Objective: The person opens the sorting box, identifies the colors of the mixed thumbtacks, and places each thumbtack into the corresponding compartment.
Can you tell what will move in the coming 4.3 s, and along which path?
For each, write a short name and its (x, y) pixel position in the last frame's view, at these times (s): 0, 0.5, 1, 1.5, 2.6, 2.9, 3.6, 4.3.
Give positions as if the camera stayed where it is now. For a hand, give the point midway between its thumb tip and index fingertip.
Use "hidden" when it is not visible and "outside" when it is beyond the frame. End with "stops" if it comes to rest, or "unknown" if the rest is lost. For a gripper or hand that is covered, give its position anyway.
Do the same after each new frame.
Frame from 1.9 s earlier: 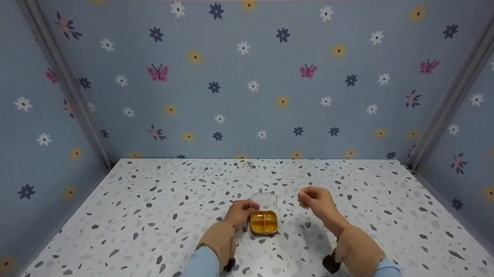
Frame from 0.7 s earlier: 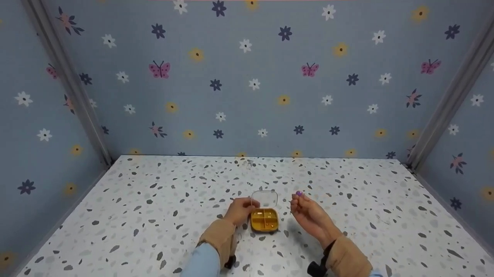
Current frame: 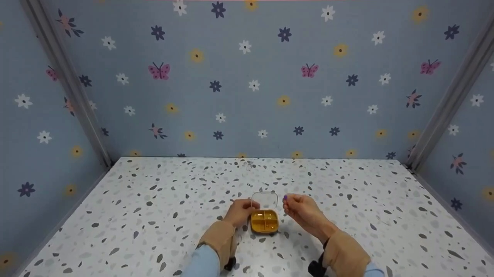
right hand: (277, 196) (260, 209) (256, 210) (257, 210) (297, 202) (304, 210) (301, 220) (301, 216)

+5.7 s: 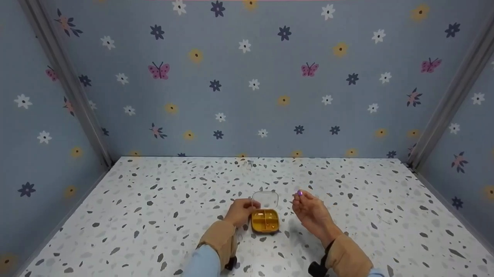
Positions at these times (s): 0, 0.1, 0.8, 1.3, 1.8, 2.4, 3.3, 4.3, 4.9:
right hand: (292, 190) (293, 191) (287, 195) (263, 205) (259, 210) (257, 208) (257, 209) (299, 211) (315, 227)

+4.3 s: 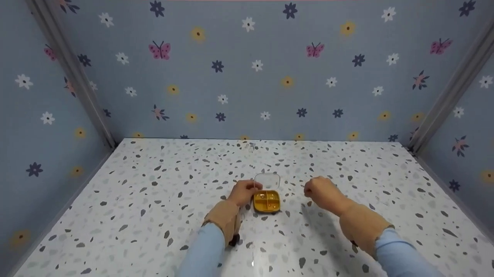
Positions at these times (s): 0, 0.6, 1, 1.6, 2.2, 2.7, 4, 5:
blue thumbtack: hidden hidden hidden hidden hidden hidden (298, 177) (286, 178)
right hand: (300, 192) (315, 207) (314, 209) (317, 209) (301, 186) (295, 170) (292, 173) (279, 175)

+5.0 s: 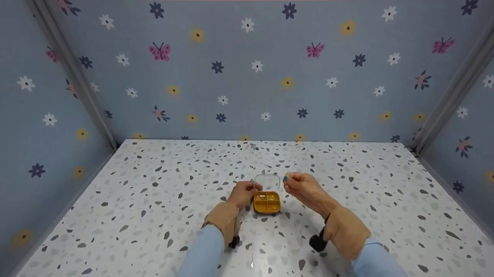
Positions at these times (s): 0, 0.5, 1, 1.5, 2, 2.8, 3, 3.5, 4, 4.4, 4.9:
blue thumbtack: hidden hidden hidden hidden hidden hidden hidden hidden hidden (293, 169) (292, 181)
right hand: (279, 177) (261, 195) (257, 200) (256, 200) (281, 161) (282, 179) (282, 179) (285, 172) (281, 161) (286, 167) (284, 178)

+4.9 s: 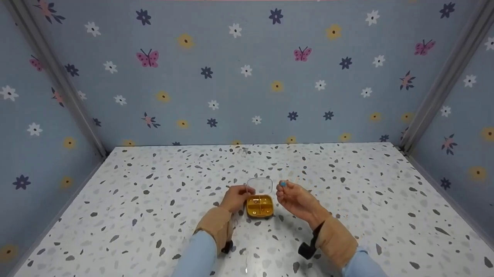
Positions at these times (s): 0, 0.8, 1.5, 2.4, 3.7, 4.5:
left hand: (246, 189) (246, 189) (245, 189) (247, 189) (250, 189) (251, 199)
right hand: (275, 181) (272, 180) (250, 200) (250, 204) (264, 206) (263, 200)

